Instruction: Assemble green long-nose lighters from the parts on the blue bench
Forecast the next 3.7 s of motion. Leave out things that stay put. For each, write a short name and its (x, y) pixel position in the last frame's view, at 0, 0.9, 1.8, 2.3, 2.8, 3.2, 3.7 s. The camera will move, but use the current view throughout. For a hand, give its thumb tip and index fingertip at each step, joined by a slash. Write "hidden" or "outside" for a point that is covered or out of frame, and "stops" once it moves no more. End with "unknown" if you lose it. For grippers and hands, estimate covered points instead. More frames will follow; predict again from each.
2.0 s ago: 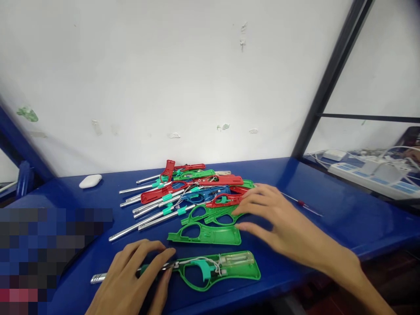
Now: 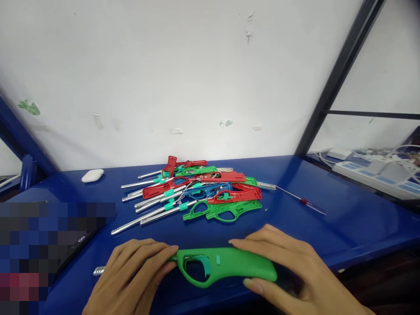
left hand: (167, 274)/(178, 254) (173, 276)/(179, 257) (176, 277)/(184, 255) (172, 275)/(183, 255) (173, 277)/(182, 257) (167, 273)/(183, 248) (177, 282)/(189, 251)
right hand: (244, 285)/(231, 247) (239, 277)/(226, 252) (240, 272)/(225, 249) (241, 272)/(223, 249) (239, 269)/(223, 249) (234, 274)/(224, 247) (237, 274)/(225, 254)

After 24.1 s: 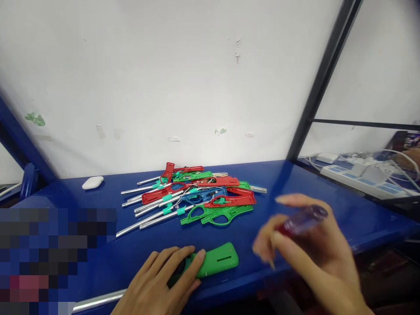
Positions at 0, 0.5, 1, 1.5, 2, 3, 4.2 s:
small screwdriver with purple and red handle: hidden (248, 215) (249, 215) (246, 223) (246, 219) (240, 227) (244, 230)

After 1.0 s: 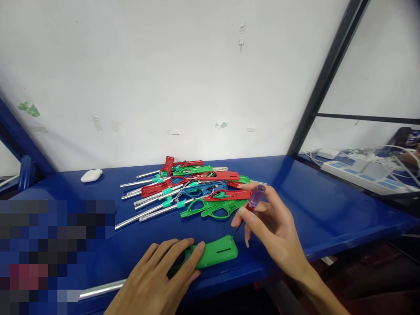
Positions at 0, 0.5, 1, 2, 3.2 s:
small screwdriver with purple and red handle: (249, 208) (246, 216) (246, 213) (241, 220) (244, 223)
left hand: (198, 277)/(206, 243) (190, 272)/(206, 246) (192, 273)/(206, 247) (193, 276)/(206, 248) (192, 271)/(205, 246)
right hand: (241, 208)/(238, 189) (237, 218)/(241, 182) (249, 206)/(246, 186) (241, 212)/(237, 198) (247, 210)/(237, 210)

